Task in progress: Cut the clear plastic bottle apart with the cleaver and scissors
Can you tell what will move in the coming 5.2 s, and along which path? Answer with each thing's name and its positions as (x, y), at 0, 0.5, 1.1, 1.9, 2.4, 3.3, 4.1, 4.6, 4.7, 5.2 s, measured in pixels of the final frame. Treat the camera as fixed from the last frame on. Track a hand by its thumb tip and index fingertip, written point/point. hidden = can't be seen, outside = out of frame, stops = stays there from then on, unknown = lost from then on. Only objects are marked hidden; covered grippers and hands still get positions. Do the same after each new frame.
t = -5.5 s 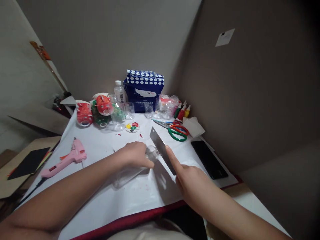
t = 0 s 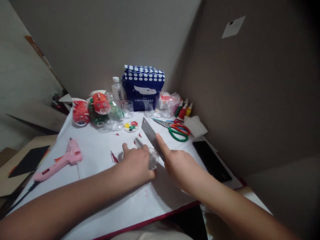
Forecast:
steel cleaver with black handle: (158, 146) (159, 147) (161, 148) (172, 163) (162, 150) (154, 139) (175, 168) (165, 153) (164, 151) (154, 140)
left hand: (156, 170)/(147, 155) (155, 164)/(145, 158) (155, 164)/(145, 160) (155, 167)/(146, 159) (152, 164)/(144, 157) (153, 164)/(145, 159) (161, 169)/(146, 163) (155, 166)/(145, 157) stops
right hand: (172, 162)/(159, 135) (171, 163)/(159, 135) (172, 165)/(162, 137) (190, 184)/(169, 148) (182, 171)/(160, 139) (164, 153)/(151, 127) (196, 193)/(174, 155) (182, 169)/(163, 141) (178, 165)/(161, 139) (163, 155)/(150, 128)

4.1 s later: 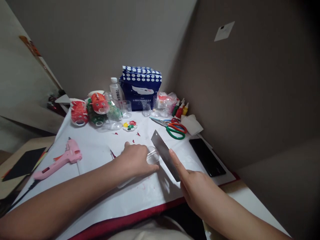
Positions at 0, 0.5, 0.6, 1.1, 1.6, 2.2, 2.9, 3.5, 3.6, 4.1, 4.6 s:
clear plastic bottle: (135, 168) (135, 167) (135, 167) (134, 166) (135, 168) (134, 167) (135, 167) (134, 168) (134, 168) (135, 146) (129, 133)
steel cleaver with black handle: (173, 163) (163, 150) (162, 148) (152, 138) (151, 136) (167, 156) (161, 148) (148, 136) (147, 135) (160, 124) (163, 125)
left hand: (160, 165)/(145, 160) (154, 163)/(144, 155) (153, 162)/(143, 155) (152, 162)/(143, 155) (154, 159)/(144, 156) (154, 162)/(144, 157) (152, 161)/(144, 155) (151, 161)/(142, 156) (151, 161)/(143, 156) (151, 146)/(140, 139) (145, 133)/(135, 123)
right hand: (192, 186)/(172, 151) (179, 164)/(161, 139) (176, 161)/(159, 136) (161, 151)/(148, 127) (159, 147)/(147, 124) (184, 179)/(168, 146) (177, 167)/(159, 137) (160, 151)/(145, 128) (159, 150)/(144, 127) (168, 139)/(169, 111) (167, 134)/(164, 122)

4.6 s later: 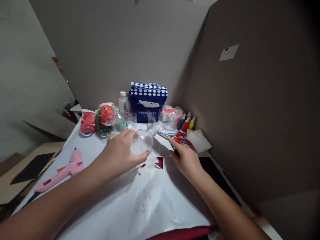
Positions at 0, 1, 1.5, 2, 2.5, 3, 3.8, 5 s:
clear plastic bottle: (132, 149) (149, 166) (133, 149) (125, 147) (121, 143) (137, 160) (143, 180) (145, 185)
steel cleaver with black handle: (167, 140) (166, 152) stops
large scissors with green and red handles: (182, 141) (182, 141) (182, 141) (182, 141) (176, 139) (184, 139) (174, 147) (177, 149)
left hand: (148, 150)/(139, 138) (157, 174)/(157, 159) (146, 152)/(144, 139) (138, 134)/(140, 135) (138, 137)/(134, 129) (155, 152)/(152, 150) (166, 170)/(167, 162) (168, 175)/(171, 166)
right hand: (172, 151)/(169, 137) (171, 167)/(169, 159) (155, 207)/(150, 164) (167, 194)/(158, 181) (176, 142)/(177, 137) (169, 150)/(175, 146) (160, 169)/(164, 154) (168, 170)/(162, 151)

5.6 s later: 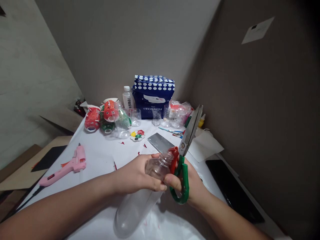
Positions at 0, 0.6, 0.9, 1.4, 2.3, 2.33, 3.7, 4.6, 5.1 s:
clear plastic bottle: (142, 193) (131, 163) (126, 153) (125, 149) (128, 150) (127, 149) (128, 172) (123, 171) (122, 173)
large scissors with green and red handles: (182, 153) (188, 167) (176, 178) (168, 178) (169, 167) (170, 167) (180, 181) (176, 184) (175, 179)
left hand: (169, 190)/(171, 174) (153, 158)/(150, 146) (147, 151)/(142, 136) (144, 151)/(139, 130) (147, 152)/(141, 125) (146, 155)/(142, 124) (145, 175)/(145, 158) (132, 184)/(141, 165) (136, 183)/(138, 162)
right hand: (166, 178)/(161, 154) (173, 179)/(179, 171) (172, 192)/(174, 172) (166, 191)/(172, 174) (165, 173)/(177, 171) (166, 174)/(177, 173) (177, 182)/(189, 188) (169, 202)/(186, 186) (169, 177)/(182, 180)

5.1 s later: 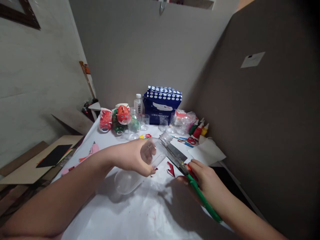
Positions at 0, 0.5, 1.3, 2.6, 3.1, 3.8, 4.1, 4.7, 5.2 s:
clear plastic bottle: (142, 165) (145, 164) (149, 155) (141, 161) (143, 164) (143, 160) (139, 160) (137, 168) (142, 170)
large scissors with green and red handles: (186, 172) (189, 170) (191, 169) (184, 170) (186, 169) (184, 166) (183, 168) (185, 176) (186, 178)
left hand: (153, 174)/(154, 158) (162, 172)/(155, 157) (164, 163)/(156, 149) (150, 169)/(155, 149) (157, 170)/(156, 151) (155, 165)/(154, 148) (153, 166)/(151, 148) (153, 159)/(155, 126) (149, 182)/(160, 166)
right hand: (178, 175)/(189, 179) (186, 172)/(191, 179) (193, 172)/(195, 176) (175, 180)/(188, 179) (181, 174)/(189, 178) (180, 168)/(186, 175) (180, 171)/(189, 180) (177, 178)/(187, 184) (174, 193)/(189, 181)

